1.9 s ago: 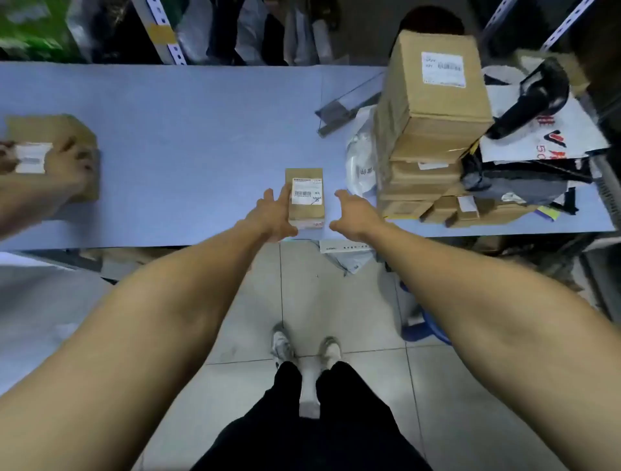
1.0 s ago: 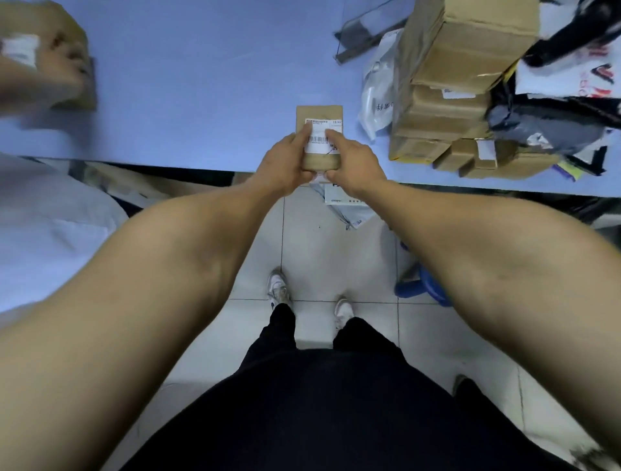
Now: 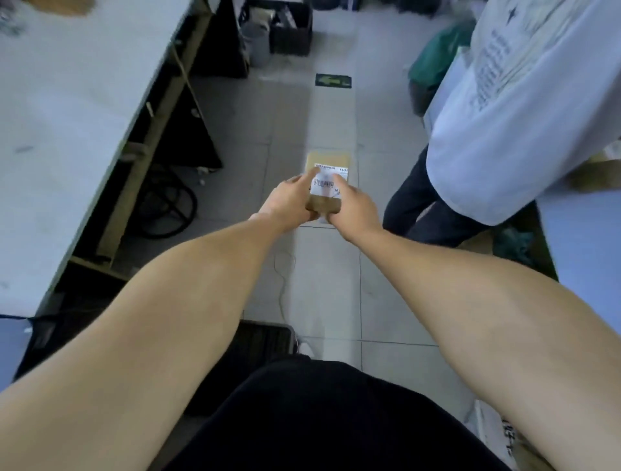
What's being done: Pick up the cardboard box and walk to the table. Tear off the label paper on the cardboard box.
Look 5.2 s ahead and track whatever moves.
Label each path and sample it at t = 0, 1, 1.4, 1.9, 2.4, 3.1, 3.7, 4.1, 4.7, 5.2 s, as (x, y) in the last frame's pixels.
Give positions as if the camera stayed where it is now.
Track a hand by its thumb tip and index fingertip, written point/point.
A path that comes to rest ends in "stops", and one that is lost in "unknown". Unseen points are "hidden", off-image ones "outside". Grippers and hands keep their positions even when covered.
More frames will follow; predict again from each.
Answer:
small brown cardboard box: (327, 183) (264, 44) outside outside outside outside stops
white barcode label: (329, 182) (265, 41) outside outside outside outside stops
left hand: (316, 212)/(316, 167) (265, 67)/(254, 39) (243, 7)/outside outside outside outside outside stops
right hand: (329, 213)/(330, 178) (276, 61)/(269, 37) (253, 2)/outside outside outside outside outside outside stops

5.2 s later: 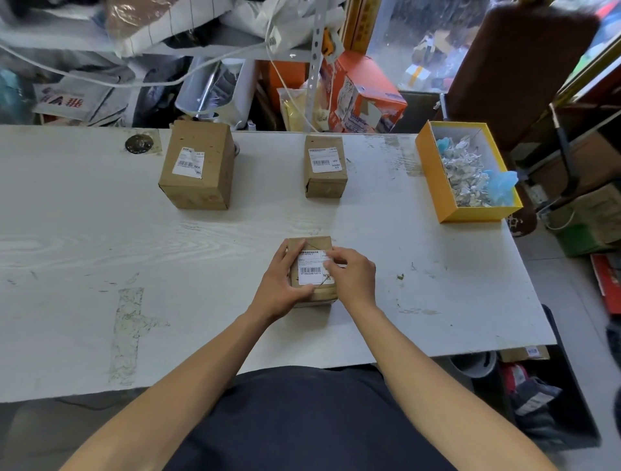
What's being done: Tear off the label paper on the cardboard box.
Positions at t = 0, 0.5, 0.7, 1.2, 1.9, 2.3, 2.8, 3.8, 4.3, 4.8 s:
left hand: (313, 289)/(307, 243) (313, 288)/(306, 243) (313, 289)/(306, 243) (312, 288)/(306, 242) (305, 293)/(304, 249) (314, 302)/(301, 245) stops
right hand: (328, 261)/(328, 252) (330, 250)/(329, 254) (329, 248)/(332, 250) (328, 257)/(328, 247) (326, 266)/(323, 265) stops

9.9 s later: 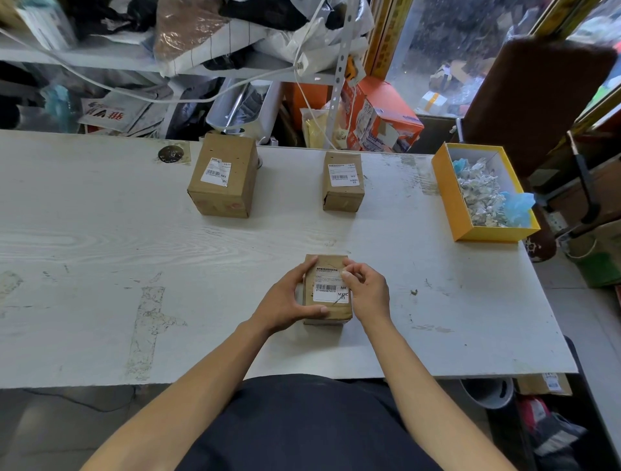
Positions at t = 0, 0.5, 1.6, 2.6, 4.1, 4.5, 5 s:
white barcode label: (331, 286) (331, 285) (331, 284) (335, 283) (335, 277) (334, 275) (338, 231)
left hand: (328, 310)/(317, 257) (327, 311)/(316, 258) (327, 311)/(316, 257) (328, 311)/(315, 258) (328, 311)/(316, 257) (327, 309)/(316, 257) (325, 296)/(324, 252)
right hand: (344, 274)/(343, 277) (344, 273)/(343, 277) (345, 273)/(343, 277) (347, 269)/(344, 274) (350, 266)/(345, 268) (350, 264)/(347, 266) (347, 245)/(353, 230)

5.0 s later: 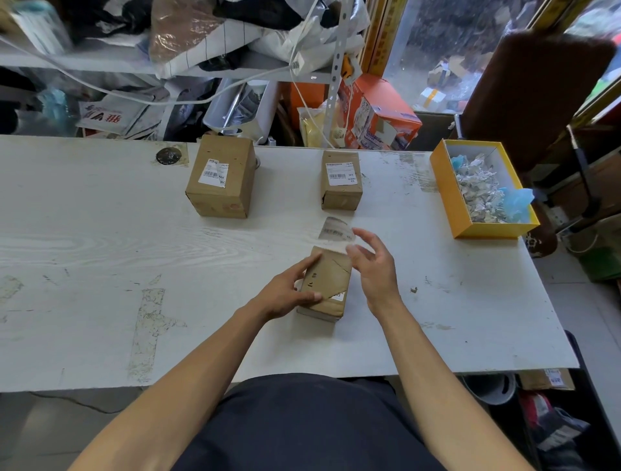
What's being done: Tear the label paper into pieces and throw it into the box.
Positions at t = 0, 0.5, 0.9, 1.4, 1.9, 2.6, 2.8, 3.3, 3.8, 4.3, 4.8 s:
white barcode label: (336, 230) (350, 240) (332, 240) (338, 248) (340, 243) stops
small white label corner scrap: (338, 297) (333, 298) (313, 294) (304, 267) (311, 264) stops
left hand: (324, 295)/(323, 251) (316, 288)/(316, 252) (309, 272)/(311, 249) (294, 269)/(293, 250) (309, 277)/(312, 254) (309, 279)/(311, 261) (310, 276)/(311, 264) (309, 260)/(310, 259) (309, 261)/(308, 262) (309, 261)/(308, 259) (308, 262)/(309, 264)
right hand: (346, 244)/(351, 229) (318, 304)/(348, 242) (321, 308)/(333, 242) (316, 304)/(336, 248) stops

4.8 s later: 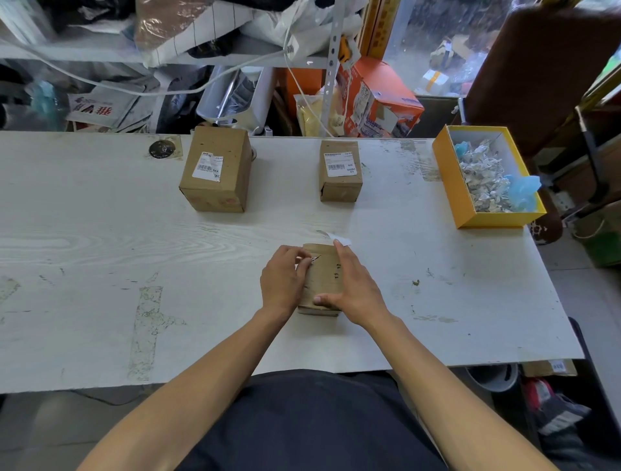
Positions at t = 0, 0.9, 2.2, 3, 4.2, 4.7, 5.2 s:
white barcode label: (337, 237) (338, 238) (333, 233) (321, 218) (314, 207) (313, 215) (334, 208)
small white label corner scrap: (310, 258) (305, 249) (311, 223) (297, 219) (303, 224) stops
left hand: (306, 257)/(308, 260) (306, 254)/(307, 259) (315, 304)/(310, 226) (317, 275)/(297, 220) (312, 293)/(301, 229) stops
right hand: (312, 298)/(337, 238) (312, 298)/(338, 238) (311, 300)/(338, 232) (311, 287)/(326, 220) (300, 260)/(320, 213) (311, 250)/(323, 214) (312, 280)/(338, 215)

